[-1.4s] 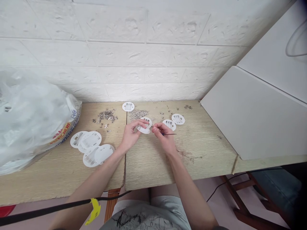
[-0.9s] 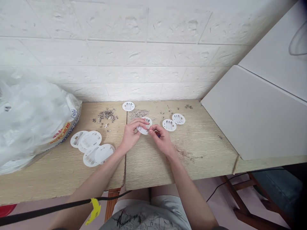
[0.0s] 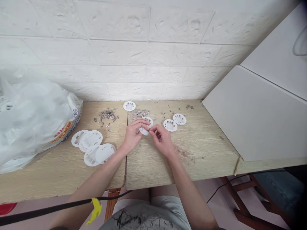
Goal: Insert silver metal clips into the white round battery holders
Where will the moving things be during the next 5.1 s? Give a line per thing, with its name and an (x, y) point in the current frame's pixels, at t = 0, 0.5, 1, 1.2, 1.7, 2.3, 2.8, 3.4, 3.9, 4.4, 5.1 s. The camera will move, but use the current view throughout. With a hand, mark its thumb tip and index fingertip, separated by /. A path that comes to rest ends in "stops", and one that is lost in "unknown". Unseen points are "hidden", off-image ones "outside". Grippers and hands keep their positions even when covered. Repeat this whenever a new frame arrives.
white round battery holder: (144, 130) (146, 131) (149, 132) (149, 132) (148, 134) (149, 135) (149, 135) (149, 135) (149, 136) (149, 137) (152, 130)
thin metal hand tool: (158, 135) (171, 131) (162, 131) (162, 131) (161, 131) (161, 132) (161, 132) (160, 132) (162, 131) (164, 133) (169, 131)
left hand: (146, 128)/(149, 131) (148, 130)/(148, 130) (150, 131)/(151, 125) (150, 130)/(151, 125) (150, 131)/(152, 128) (149, 131)/(152, 129) (149, 131)/(152, 129) (151, 131)/(153, 129) (152, 131)/(152, 130) (152, 130)/(152, 131) (152, 129)/(153, 123)
right hand: (150, 131)/(151, 133) (161, 124)/(160, 126) (156, 127)/(155, 129) (155, 127)/(154, 129) (154, 129)/(153, 130) (154, 129)/(153, 131) (155, 130)/(152, 132) (154, 129)/(152, 132) (152, 130)/(153, 130) (152, 130)/(152, 130) (156, 127)/(157, 126)

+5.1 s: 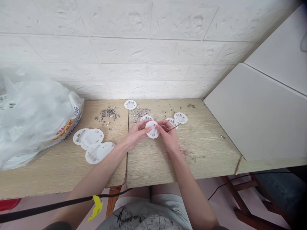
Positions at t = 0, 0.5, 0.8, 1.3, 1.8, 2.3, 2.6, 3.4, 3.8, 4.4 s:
white round battery holder: (153, 129) (149, 125) (144, 124) (144, 125) (145, 127) (142, 123) (143, 124) (143, 125) (143, 124) (145, 127)
thin metal hand tool: (170, 130) (161, 125) (156, 127) (154, 129) (154, 129) (155, 127) (154, 129) (152, 131) stops
left hand: (153, 128)/(154, 122) (146, 120)/(149, 119) (143, 118)/(146, 118) (146, 120)/(148, 118) (150, 123)/(149, 120) (143, 117)/(144, 116) (143, 118)/(145, 117) (144, 119)/(146, 118) (144, 118)/(145, 117) (148, 123)/(146, 119)
right hand: (157, 125)/(157, 124) (157, 123)/(156, 123) (154, 126)/(151, 127) (154, 129)/(149, 129) (154, 130)/(148, 129) (156, 128)/(152, 126) (154, 129)/(150, 130) stops

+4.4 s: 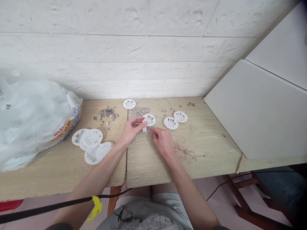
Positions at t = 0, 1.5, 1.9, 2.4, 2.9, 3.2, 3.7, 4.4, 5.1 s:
white round battery holder: (144, 127) (150, 134) (143, 141) (147, 150) (148, 149) (148, 151) (151, 145) (152, 141) (146, 130)
thin metal hand tool: (153, 131) (161, 127) (153, 138) (153, 138) (153, 136) (153, 138) (151, 118) (140, 110) (155, 115)
left hand: (147, 122)/(146, 119) (149, 132)/(150, 126) (145, 143)/(148, 140) (147, 143)/(150, 141) (147, 144)/(148, 141) (146, 144)/(147, 143) (150, 139)/(149, 140) (150, 134)/(151, 134) (145, 122)/(146, 122)
right hand: (153, 131)/(148, 129) (155, 130)/(157, 131) (151, 140)/(151, 142) (152, 144)/(153, 144) (153, 145)/(155, 146) (152, 145)/(154, 148) (148, 120)/(150, 122) (139, 109)/(138, 113) (147, 119)/(147, 119)

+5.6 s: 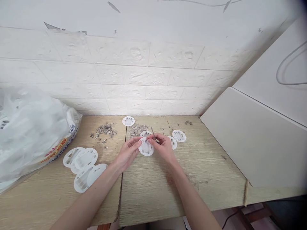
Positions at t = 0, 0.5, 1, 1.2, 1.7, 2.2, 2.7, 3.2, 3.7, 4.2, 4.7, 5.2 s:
white round battery holder: (146, 147) (147, 147) (145, 147) (145, 147) (145, 147) (143, 147) (143, 148) (143, 149) (141, 147) (136, 145) (143, 146) (139, 144)
thin metal hand tool: (154, 135) (154, 138) (153, 138) (153, 138) (153, 138) (151, 137) (151, 137) (150, 139) (151, 138) (148, 142) (151, 139) (150, 138)
left hand: (142, 141)/(144, 138) (145, 149)/(146, 138) (143, 143)/(145, 137) (144, 143)/(145, 137) (143, 143)/(145, 138) (140, 140)/(145, 139) (140, 140)/(146, 139) (141, 142)/(146, 140) (138, 139)/(145, 140) (132, 135)/(140, 136) (147, 153)/(144, 137) (140, 141)/(142, 136)
right hand: (149, 139)/(147, 139) (148, 139)/(147, 139) (148, 139)/(146, 140) (148, 140)/(147, 140) (148, 139)/(147, 140) (147, 141)/(145, 140) (147, 140)/(148, 144) (146, 142)/(146, 146) (146, 139)/(145, 143) (147, 141)/(141, 140) (149, 138)/(145, 138) (149, 138)/(145, 136)

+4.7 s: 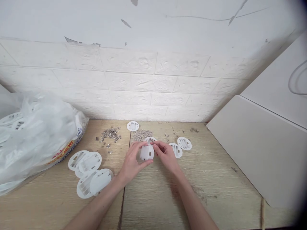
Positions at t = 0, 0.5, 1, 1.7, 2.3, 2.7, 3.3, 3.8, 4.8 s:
white round battery holder: (147, 153) (144, 150) (139, 151) (140, 152) stops
thin metal hand tool: (155, 146) (155, 145) (151, 149) (151, 150) (148, 150) (147, 150) (150, 152) (150, 152) (152, 151)
left hand: (152, 160)/(148, 143) (145, 147)/(146, 142) (136, 140)/(143, 146) (138, 142)/(144, 145) (144, 146)/(145, 149) (144, 147)/(145, 152) (143, 145)/(146, 150) (141, 144)/(144, 150) (139, 143)/(141, 152)
right hand: (153, 145)/(149, 144) (154, 144)/(149, 142) (152, 149)/(146, 147) (153, 150)/(147, 148) (155, 153)/(147, 151) (150, 154)/(144, 151) (150, 152)/(146, 153) (150, 152)/(145, 152) (152, 151)/(148, 152)

